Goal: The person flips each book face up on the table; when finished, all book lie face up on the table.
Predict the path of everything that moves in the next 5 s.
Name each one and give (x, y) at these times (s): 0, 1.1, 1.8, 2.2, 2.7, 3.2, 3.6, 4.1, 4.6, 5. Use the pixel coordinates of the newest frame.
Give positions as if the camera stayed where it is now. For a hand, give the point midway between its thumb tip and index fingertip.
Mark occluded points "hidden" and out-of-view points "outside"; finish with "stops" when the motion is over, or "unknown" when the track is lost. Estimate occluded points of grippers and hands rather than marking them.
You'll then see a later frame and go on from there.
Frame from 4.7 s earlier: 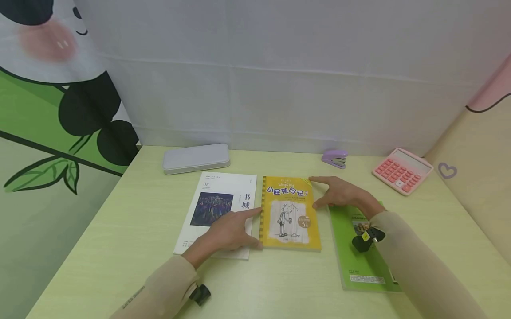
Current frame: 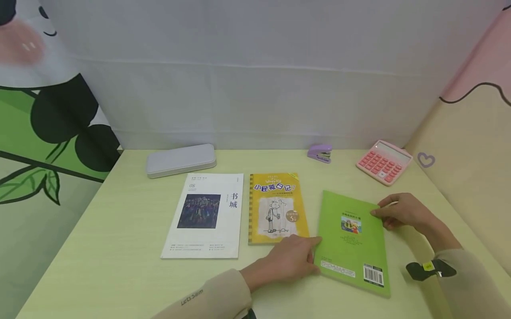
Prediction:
green paperback book: (352, 238) (353, 241) (354, 241) (354, 243) (355, 239) (354, 230) (355, 223) (348, 209) (343, 204) (334, 209)
left hand: (312, 254) (312, 257) (312, 258) (311, 256) (312, 261) (310, 262) (310, 255) (300, 245) (293, 210) (287, 207)
right hand: (367, 211) (376, 205) (374, 206) (378, 210) (385, 208) (385, 200) (388, 193) (379, 182) (376, 181) (368, 183)

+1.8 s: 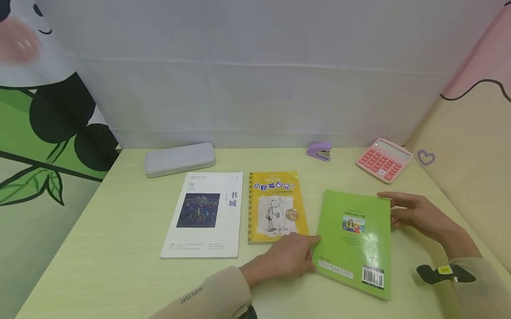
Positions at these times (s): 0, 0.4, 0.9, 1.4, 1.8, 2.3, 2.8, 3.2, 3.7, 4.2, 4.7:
green paperback book: (354, 239) (354, 241) (355, 237) (354, 228) (355, 221) (347, 208) (343, 203) (333, 208) (328, 210) (324, 215) (321, 216)
left hand: (311, 257) (310, 255) (311, 259) (309, 260) (309, 254) (299, 244) (291, 208) (286, 206) (281, 211) (277, 217) (276, 219)
right hand: (374, 204) (378, 208) (385, 206) (384, 198) (387, 192) (378, 180) (375, 179) (368, 181) (360, 186) (351, 192) (348, 199)

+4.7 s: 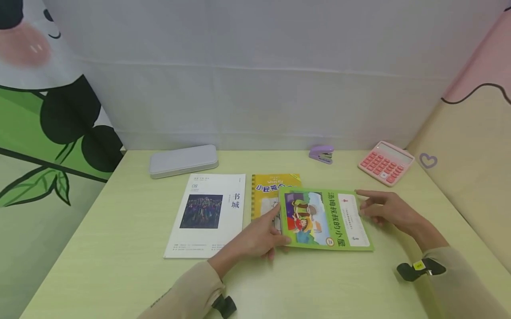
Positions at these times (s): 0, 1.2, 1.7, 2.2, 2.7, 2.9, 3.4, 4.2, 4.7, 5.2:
left hand: (279, 220) (271, 203) (273, 192) (274, 193) (274, 198) (274, 200) (274, 207) (276, 217) (280, 221) (286, 223)
right hand: (351, 201) (353, 219) (356, 230) (357, 232) (359, 225) (360, 222) (362, 215) (361, 207) (358, 209) (354, 211)

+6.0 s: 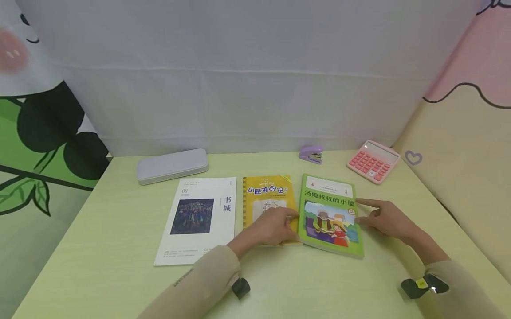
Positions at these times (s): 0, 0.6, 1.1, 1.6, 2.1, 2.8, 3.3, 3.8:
left hand: (292, 226) (299, 226) (300, 226) (302, 235) (304, 231) stops
right hand: (347, 210) (351, 215) (353, 225) (354, 224) (356, 221) (357, 218) stops

